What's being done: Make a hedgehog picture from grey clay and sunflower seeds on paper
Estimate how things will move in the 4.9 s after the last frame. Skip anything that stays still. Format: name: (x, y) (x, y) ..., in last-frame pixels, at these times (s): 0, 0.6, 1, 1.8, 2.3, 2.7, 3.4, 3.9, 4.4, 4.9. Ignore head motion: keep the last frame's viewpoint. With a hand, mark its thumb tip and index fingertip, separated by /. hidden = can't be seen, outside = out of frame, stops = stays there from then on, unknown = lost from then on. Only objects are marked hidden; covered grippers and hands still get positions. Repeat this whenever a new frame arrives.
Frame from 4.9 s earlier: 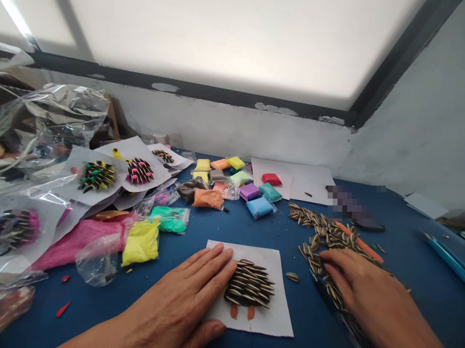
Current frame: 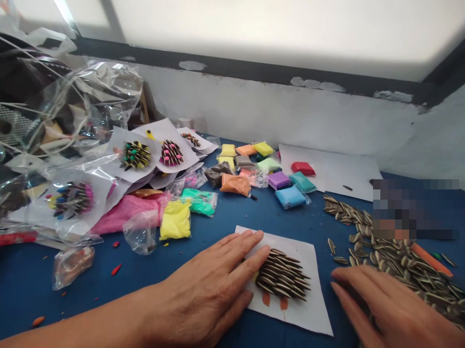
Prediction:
left hand: (252, 298)/(272, 253) (232, 272)/(271, 239) (256, 302)/(267, 238) outside/(270, 266) outside/(266, 254) (256, 311)/(256, 250) (244, 299)/(257, 245) (226, 279)/(250, 241) (231, 282)/(251, 244) (235, 290)/(254, 248)

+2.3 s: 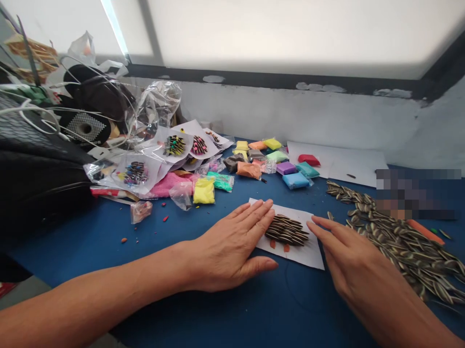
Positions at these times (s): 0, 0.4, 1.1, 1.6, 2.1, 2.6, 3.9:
left hand: (279, 265)/(274, 212) (265, 247)/(266, 214) (257, 238)/(267, 208) (243, 227)/(261, 206) (247, 229)/(262, 208) (251, 233)/(264, 210) (251, 187)/(257, 173)
right hand: (326, 243)/(305, 224) (324, 238)/(303, 219) (310, 215)/(295, 212) (327, 218)/(309, 211) (324, 223)/(307, 214) (326, 226)/(307, 218) (333, 231)/(306, 218)

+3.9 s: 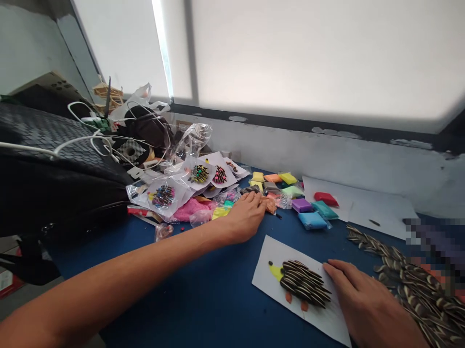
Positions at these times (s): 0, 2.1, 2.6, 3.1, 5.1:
green clay bag: (228, 204) (228, 204) (228, 204) (241, 217) (272, 182)
large yellow clay bag: (219, 213) (219, 213) (219, 213) (219, 213) (245, 222)
left hand: (264, 222)/(271, 208) (276, 234)/(280, 221) (249, 213)/(249, 205) (235, 229)/(236, 221) (279, 183)/(278, 178)

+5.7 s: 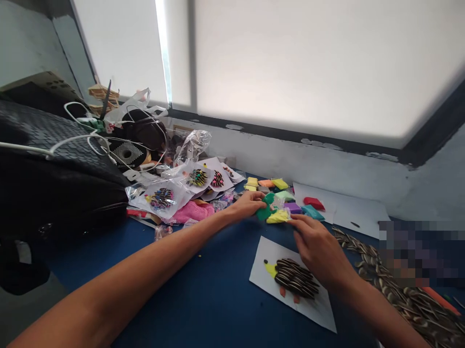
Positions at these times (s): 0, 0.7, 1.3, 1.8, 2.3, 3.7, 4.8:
green clay bag: (266, 207) (290, 242) (294, 245) (291, 252) (290, 255) (288, 239) (253, 220)
left hand: (278, 206)/(277, 204) (304, 240)/(293, 248) (312, 246)/(301, 246) (309, 245)/(307, 258) (310, 250)/(304, 260) (309, 233)/(307, 234) (325, 251)/(321, 252)
right hand: (284, 230)/(284, 221) (306, 245)/(304, 255) (307, 245)/(310, 257) (308, 251)/(304, 243) (309, 255)/(301, 250) (328, 249)/(319, 252) (309, 250)/(314, 246)

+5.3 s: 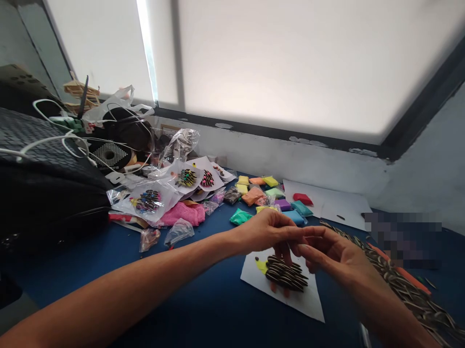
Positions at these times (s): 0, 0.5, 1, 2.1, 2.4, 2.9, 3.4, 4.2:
small piece of green clay: hidden (304, 238) hidden hidden hidden hidden hidden (301, 260)
left hand: (319, 233)/(305, 249) (305, 225)/(305, 240) (320, 244)/(305, 256) (317, 237)/(302, 266) (320, 242)/(298, 270) (318, 251)/(300, 256) (307, 260)/(300, 261) (280, 219)/(284, 220)
right hand: (297, 242)/(293, 236) (309, 231)/(303, 240) (293, 251)/(302, 242) (304, 251)/(294, 236) (302, 258)/(294, 244) (302, 255)/(297, 244) (303, 259)/(302, 261) (302, 251)/(299, 258)

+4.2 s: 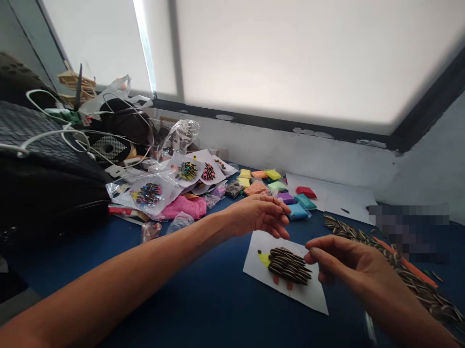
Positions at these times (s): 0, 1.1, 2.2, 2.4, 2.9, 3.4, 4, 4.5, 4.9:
left hand: (285, 212)/(289, 213) (287, 206)/(287, 213) (306, 219)/(295, 234) (305, 222)/(287, 232) (291, 227)/(288, 230) (290, 235)/(285, 235) (286, 245)/(286, 246) stops
right hand: (308, 245)/(303, 252) (310, 245)/(306, 250) (310, 246)/(306, 246) (309, 244)/(307, 256) (308, 247)/(304, 248) (306, 247)/(306, 255) (303, 255)/(300, 259) (302, 260)/(300, 264) (302, 255)/(299, 264)

